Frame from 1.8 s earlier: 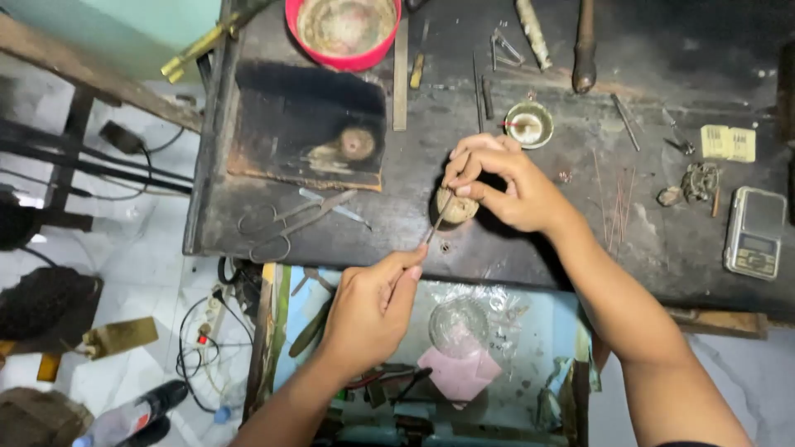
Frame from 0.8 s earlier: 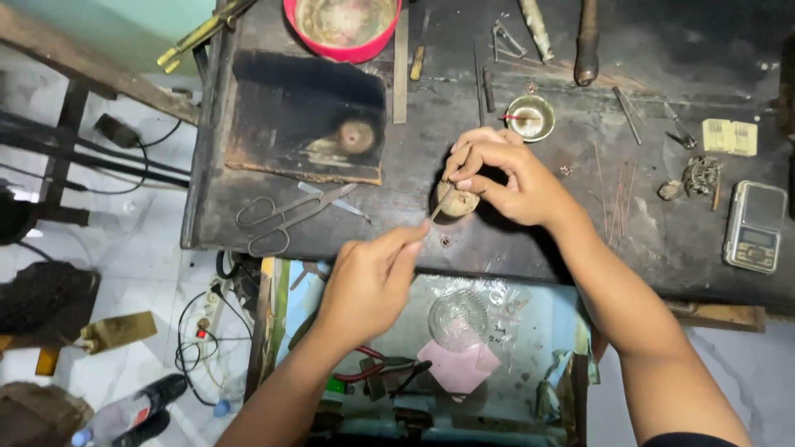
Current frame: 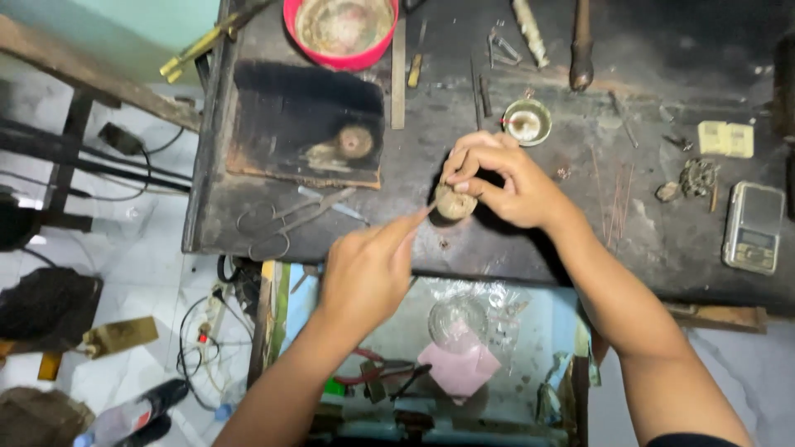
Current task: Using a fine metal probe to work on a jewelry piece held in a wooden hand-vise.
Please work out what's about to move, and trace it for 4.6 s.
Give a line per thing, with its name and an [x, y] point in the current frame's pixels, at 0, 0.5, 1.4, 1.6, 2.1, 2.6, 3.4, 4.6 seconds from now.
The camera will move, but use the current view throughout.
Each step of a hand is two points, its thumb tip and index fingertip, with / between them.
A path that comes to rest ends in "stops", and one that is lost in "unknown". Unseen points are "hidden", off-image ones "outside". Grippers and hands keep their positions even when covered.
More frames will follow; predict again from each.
thin metal needle file: [432, 207] [439, 193] [426, 215] [446, 185] [437, 207] [436, 198] stops
left hand: [408, 239]/[422, 224] [425, 217]/[441, 204] [401, 240]/[425, 228] [428, 212]/[444, 199] [414, 237]/[431, 222] [416, 225]/[428, 211] [415, 227]/[434, 211] [412, 224]/[436, 209]
right hand: [450, 188]/[458, 187] [452, 185]/[450, 173] [449, 186]/[451, 185] [449, 185]/[452, 182] stops

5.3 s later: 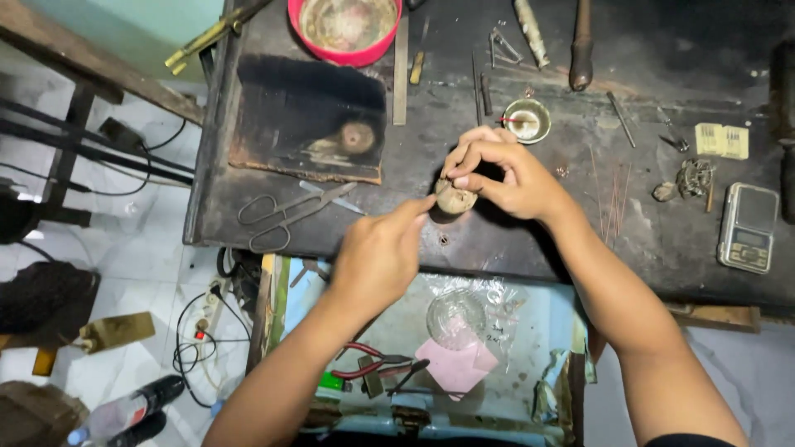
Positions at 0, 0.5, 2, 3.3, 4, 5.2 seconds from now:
thin metal needle file: [439, 195] [441, 192] [444, 183] [424, 209] [439, 196] [430, 212]
left hand: [415, 221]/[434, 209] [423, 212]/[439, 199] [423, 212]/[439, 200] [395, 239]/[412, 230] [422, 215]/[440, 205] [411, 246]/[428, 237]

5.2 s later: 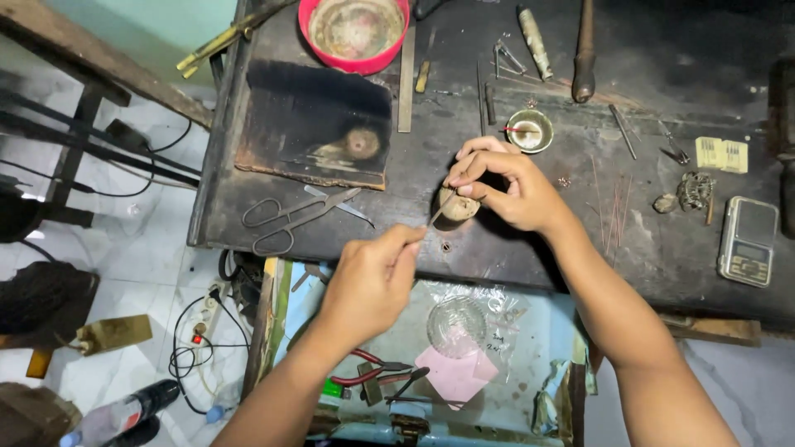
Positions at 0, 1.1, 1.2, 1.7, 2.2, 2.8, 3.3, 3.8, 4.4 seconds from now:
thin metal needle file: [434, 219] [437, 215] [441, 207] [445, 203] [434, 211] [433, 219] [441, 199] stops
left hand: [413, 252]/[431, 243] [416, 243]/[435, 232] [423, 228]/[440, 219] [433, 229]/[448, 219] [414, 239]/[425, 227] [411, 246]/[428, 236] [426, 225]/[436, 212] [433, 223]/[446, 211] [430, 229]/[439, 216]

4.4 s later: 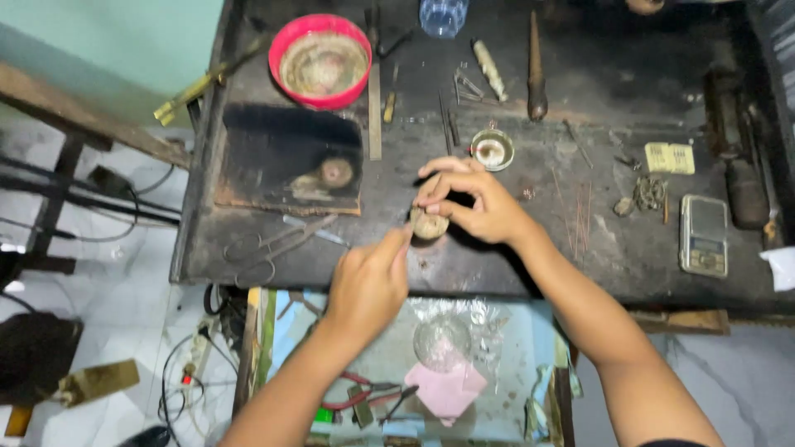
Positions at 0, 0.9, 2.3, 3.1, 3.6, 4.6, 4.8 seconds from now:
thin metal needle file: [414, 223] [408, 232] [402, 240] [414, 213] [402, 227] [400, 243] [417, 213]
left hand: [404, 248]/[412, 235] [386, 260]/[403, 250] [384, 269]/[398, 265] [404, 236]/[417, 227] [384, 254]/[397, 244] [382, 263]/[399, 258] [405, 238]/[418, 230]

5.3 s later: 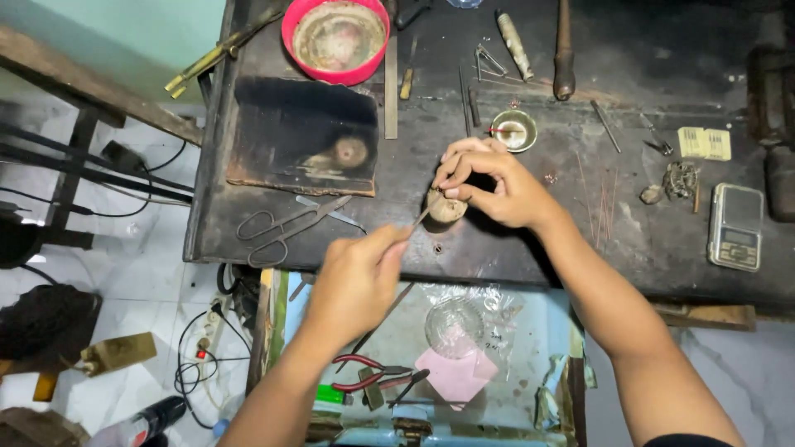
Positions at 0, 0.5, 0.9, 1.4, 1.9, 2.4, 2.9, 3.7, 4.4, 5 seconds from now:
thin metal needle file: [420, 219] [433, 197] [409, 225] [421, 218] [435, 198] [418, 222] [433, 196] [415, 214] [410, 227] [433, 197]
left hand: [400, 246]/[413, 243] [420, 220]/[434, 211] [385, 261]/[399, 251] [406, 248]/[419, 239] [430, 222]/[440, 209] [398, 247]/[415, 240] [425, 219]/[434, 214] [394, 244]/[408, 239] [388, 259]/[401, 247] [413, 223]/[429, 211]

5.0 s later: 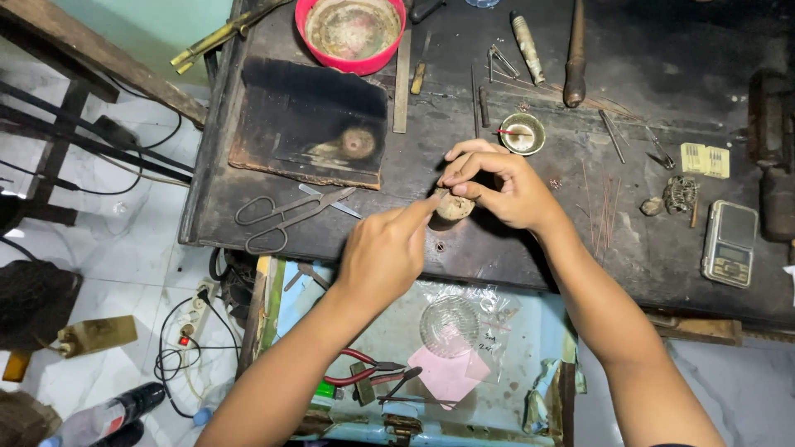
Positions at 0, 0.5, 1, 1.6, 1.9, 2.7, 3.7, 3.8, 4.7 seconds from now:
thin metal needle file: [443, 195] [433, 219] [439, 194] [440, 221] [430, 219] [441, 201] [445, 189] [436, 203] [416, 214]
left hand: [422, 219]/[438, 208] [413, 247]/[427, 243] [430, 219]/[442, 207] [420, 249]/[440, 251] [425, 254]/[416, 231] [430, 224]/[442, 214] [423, 212]/[441, 201] [418, 233]/[437, 220] [393, 252]/[409, 233]

